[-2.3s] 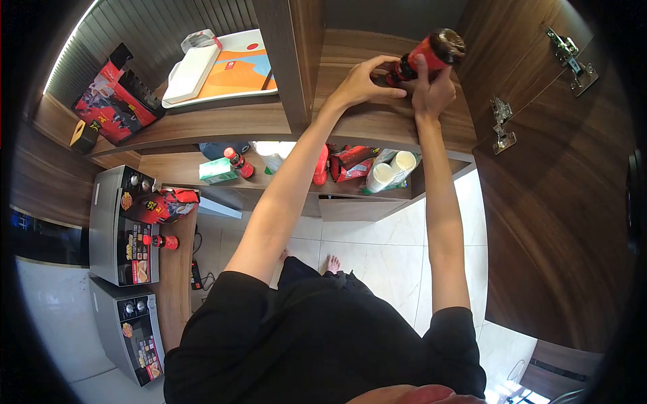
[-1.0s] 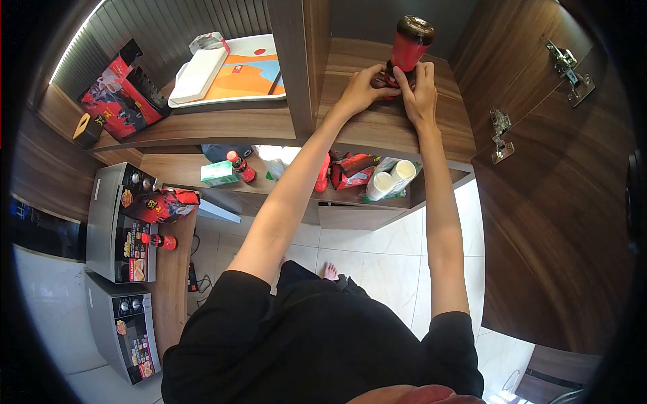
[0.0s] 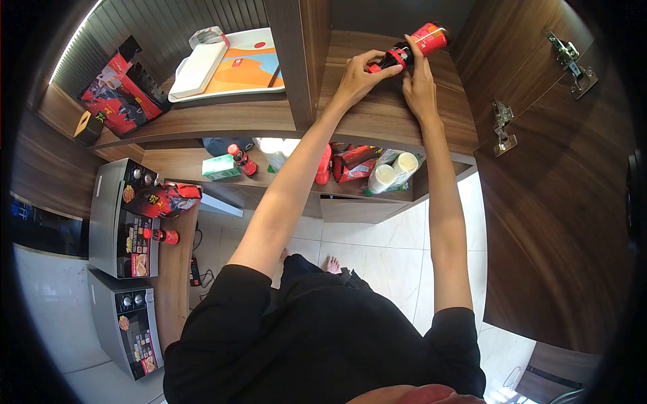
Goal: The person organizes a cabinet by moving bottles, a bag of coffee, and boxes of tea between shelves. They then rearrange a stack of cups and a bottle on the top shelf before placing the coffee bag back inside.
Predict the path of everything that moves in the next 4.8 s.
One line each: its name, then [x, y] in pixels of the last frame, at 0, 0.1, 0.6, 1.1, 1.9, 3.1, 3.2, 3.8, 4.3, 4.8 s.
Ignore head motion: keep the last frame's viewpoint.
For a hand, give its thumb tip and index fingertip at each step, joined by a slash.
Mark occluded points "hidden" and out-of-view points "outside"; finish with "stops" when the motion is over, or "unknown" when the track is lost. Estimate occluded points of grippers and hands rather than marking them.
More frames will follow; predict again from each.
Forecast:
dark sauce bottle with red cap and label: [410, 49] [411, 50] [402, 58] [425, 52] [416, 55] [417, 55] [415, 53] [401, 55] [393, 50] [384, 66]
left hand: [399, 71]/[389, 59] [399, 71]/[388, 57] [401, 68]/[383, 53] [396, 63]/[386, 53] [390, 75]/[386, 44] [396, 78]/[384, 52] [396, 78]/[384, 51] [394, 82]/[382, 56] [389, 82]/[376, 55] [388, 76]/[376, 58]
right hand: [410, 67]/[411, 37] [409, 68]/[411, 38] [407, 72]/[417, 45] [407, 56]/[424, 57] [393, 65]/[407, 61] [397, 63]/[412, 59] [396, 65]/[411, 60] [386, 69]/[403, 57] [380, 76]/[397, 57] [386, 76]/[398, 56]

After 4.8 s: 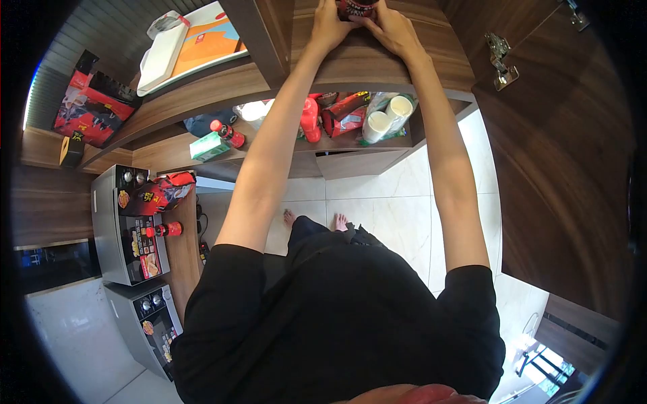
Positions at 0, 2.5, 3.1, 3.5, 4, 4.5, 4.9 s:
dark sauce bottle with red cap and label: [357, 7] hidden hidden [348, 143] [348, 132] stops

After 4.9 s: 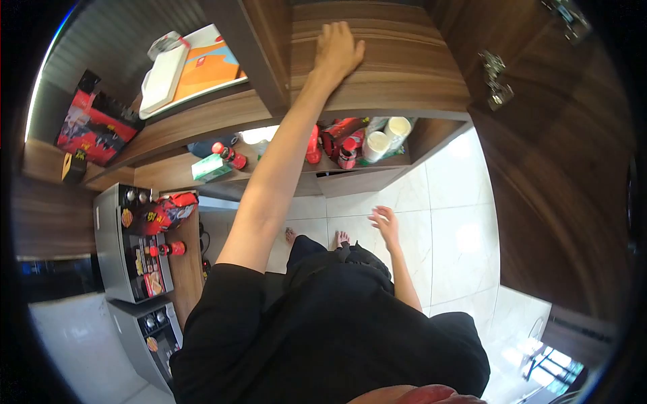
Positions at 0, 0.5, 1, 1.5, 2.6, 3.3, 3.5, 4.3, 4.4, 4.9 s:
dark wooden cabinet door: [558, 167] [578, 176] [575, 179] [574, 214] [423, 17] stops
left hand: [361, 42]/[347, 29] [394, 118]/[384, 84] [276, 267]/[270, 260] [248, 267]/[246, 265] [255, 252]/[253, 251] [292, 252]/[287, 247] [306, 252]/[302, 246] [344, 260]/[338, 262] [349, 253]/[343, 255] [337, 249]/[331, 248]
right hand: [375, 214]/[378, 206] [522, 280]/[526, 261] [502, 282]/[505, 274] [461, 311]/[466, 293] [323, 324]/[336, 327] [351, 314]/[358, 311] [357, 317]/[363, 316] [365, 331]/[367, 331] [368, 327]/[369, 326] [390, 305]/[399, 299]

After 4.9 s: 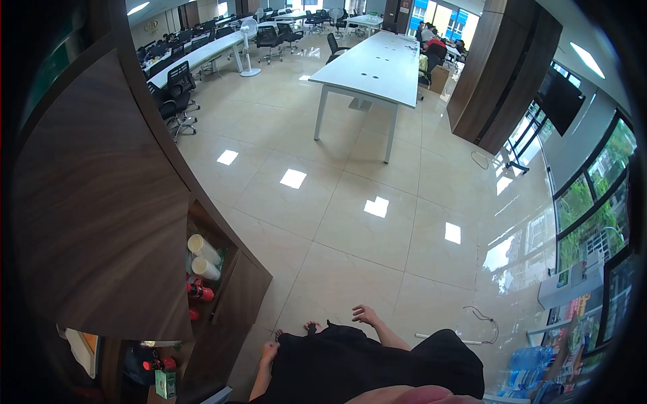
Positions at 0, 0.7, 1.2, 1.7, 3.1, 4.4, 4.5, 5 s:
left hand: [278, 342]/[275, 345] [279, 344]/[276, 345] [281, 345]/[277, 347] [281, 345]/[277, 347] [93, 293]/[73, 292] [72, 288]/[59, 284] [64, 279]/[53, 275] [56, 266]/[49, 273]
right hand: [353, 321]/[353, 310] [348, 325]/[348, 321] [350, 326]/[350, 318] [351, 319]/[353, 314] [325, 304]/[323, 300] [328, 305]/[326, 301] [329, 305]/[328, 301] [323, 302]/[322, 299]

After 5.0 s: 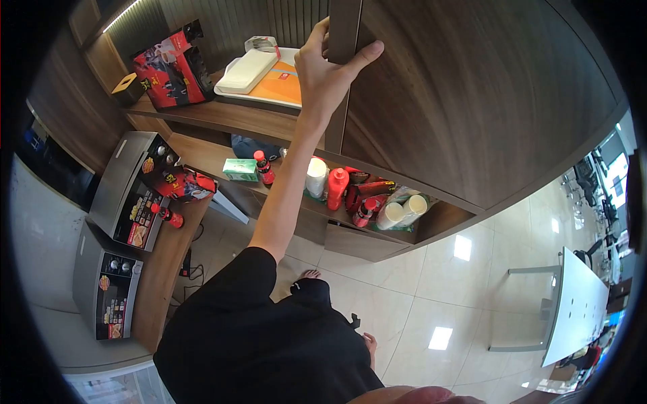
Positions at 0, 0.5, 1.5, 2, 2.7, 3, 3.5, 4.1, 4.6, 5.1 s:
dark wooden cabinet door: [470, 96] [477, 96] [468, 126] [560, 256] [551, 279] stops
plastic bag of stacked paper cups: [401, 212] [401, 212] [401, 212] [401, 212] [401, 212] [401, 212] [407, 219] [388, 314] [482, 248] [460, 169]
left hand: [378, 46]/[354, 30] [376, 49]/[355, 38] [394, 221]/[345, 153] outside/[461, 395] [401, 341]/[410, 323] [396, 223]/[383, 199] [407, 219]/[401, 216] [422, 285]/[411, 280] [556, 109]/[535, 106] [437, 61]/[442, 55]
right hand: [364, 333]/[366, 329] [363, 334]/[365, 331] [349, 350]/[352, 347] [351, 350]/[354, 347] [348, 357]/[351, 354] [350, 352]/[353, 349] [351, 352]/[353, 349] [348, 356]/[351, 353] [351, 353]/[353, 350] [366, 340]/[369, 337]

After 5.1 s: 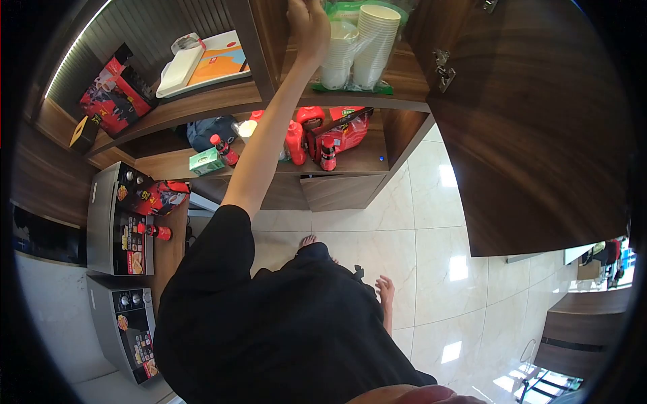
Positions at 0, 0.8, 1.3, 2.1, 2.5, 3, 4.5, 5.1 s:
dark sauce bottle with red cap and label: [329, 156] [329, 156] [329, 156] [329, 156] [329, 156] [329, 156] [376, 102] [385, 53]
plastic bag of stacked paper cups: [359, 45] [352, 27] [348, 0] stops
left hand: outside [337, 60]/[321, 48] [343, 32]/[325, 21] [347, 41]/[327, 32] [337, 100]/[325, 76] [330, 165]/[318, 147] [381, 109]/[360, 79] [383, 60]/[368, 42]
right hand: [379, 280]/[380, 276] [358, 63]/[374, 53] [357, 29]/[372, 20] [378, 36]/[390, 25] [360, 63]/[369, 49] [372, 89]/[368, 83] [360, 146]/[363, 132] [369, 85]/[380, 66]

